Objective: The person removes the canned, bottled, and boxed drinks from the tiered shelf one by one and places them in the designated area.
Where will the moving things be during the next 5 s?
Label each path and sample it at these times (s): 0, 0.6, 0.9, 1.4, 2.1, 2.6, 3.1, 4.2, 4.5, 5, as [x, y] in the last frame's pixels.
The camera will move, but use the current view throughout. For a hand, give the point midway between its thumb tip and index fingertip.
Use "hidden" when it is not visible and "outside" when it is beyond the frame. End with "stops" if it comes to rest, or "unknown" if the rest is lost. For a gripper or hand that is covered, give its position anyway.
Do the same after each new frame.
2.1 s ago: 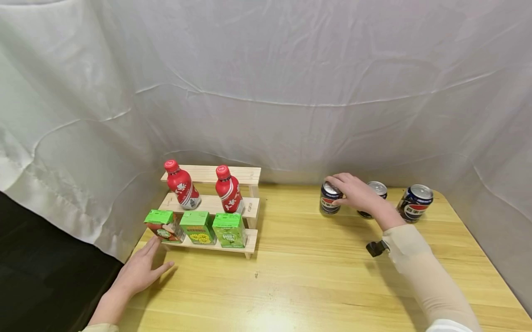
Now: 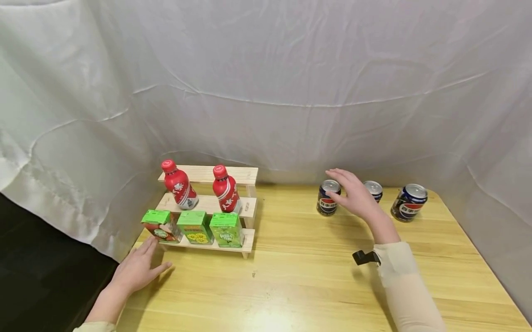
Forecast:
red drink bottle: [226, 190] [226, 190] [226, 190] [226, 190] [226, 190] [224, 190] [228, 191] [248, 191] [261, 192] [289, 200]
right hand: [328, 183] [305, 180] [285, 181] [255, 181] [228, 184] [220, 184] [224, 185] [246, 187] [258, 190] [286, 199]

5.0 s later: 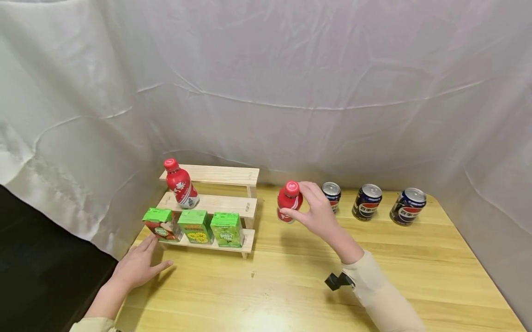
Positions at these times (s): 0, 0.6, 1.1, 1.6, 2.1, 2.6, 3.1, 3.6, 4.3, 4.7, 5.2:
red drink bottle: [289, 201] [330, 216] [367, 224] [392, 228] [399, 232] stops
right hand: [287, 200] [330, 215] [367, 221] [392, 222] [400, 223] [404, 219] [404, 219] [407, 215] [378, 199] [339, 192] [288, 190]

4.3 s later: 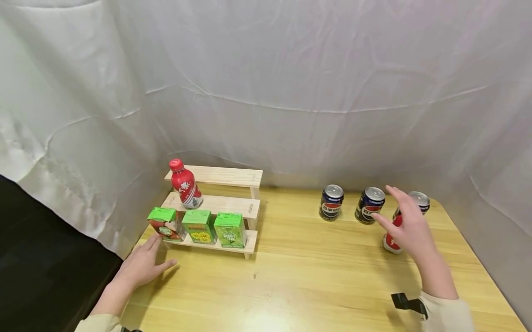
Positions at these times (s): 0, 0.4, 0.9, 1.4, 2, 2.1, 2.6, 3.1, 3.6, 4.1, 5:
right hand: [381, 202] [342, 194] [291, 192] [252, 186] [214, 179] [208, 178] [189, 174] [183, 176] [180, 176] [180, 179] [183, 180]

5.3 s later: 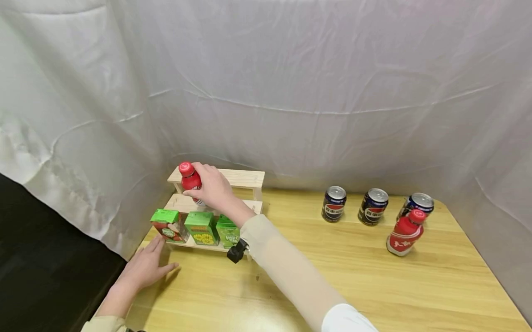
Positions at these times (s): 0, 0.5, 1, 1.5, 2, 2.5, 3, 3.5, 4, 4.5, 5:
red drink bottle: [192, 184] [203, 185] [227, 186] [255, 188] [279, 199] [310, 206] [339, 217] [351, 223] [354, 226] stops
right hand: [188, 181] [198, 182] [221, 182] [250, 184] [275, 195] [305, 204] [336, 213] [349, 219] [352, 220] [357, 217] [358, 216]

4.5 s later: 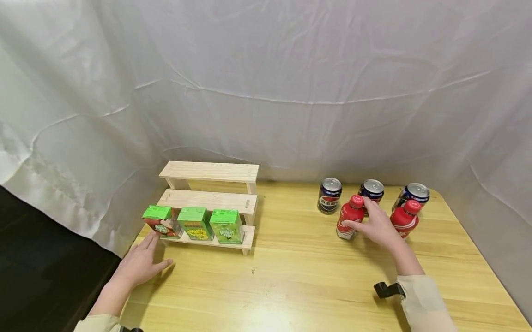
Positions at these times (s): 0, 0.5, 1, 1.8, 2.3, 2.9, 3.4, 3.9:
right hand: [352, 210] [353, 208] [349, 201] [303, 205] [268, 216] [238, 218] [226, 216] [225, 220]

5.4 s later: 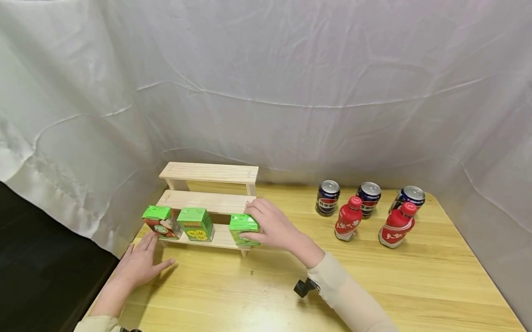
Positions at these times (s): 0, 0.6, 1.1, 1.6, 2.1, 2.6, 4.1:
light green juice box: [244, 231] [269, 230] [294, 235] [328, 240] [357, 246] [383, 251] [423, 263]
right hand: [243, 225] [268, 227] [294, 231] [326, 236] [354, 243] [382, 248] [429, 259]

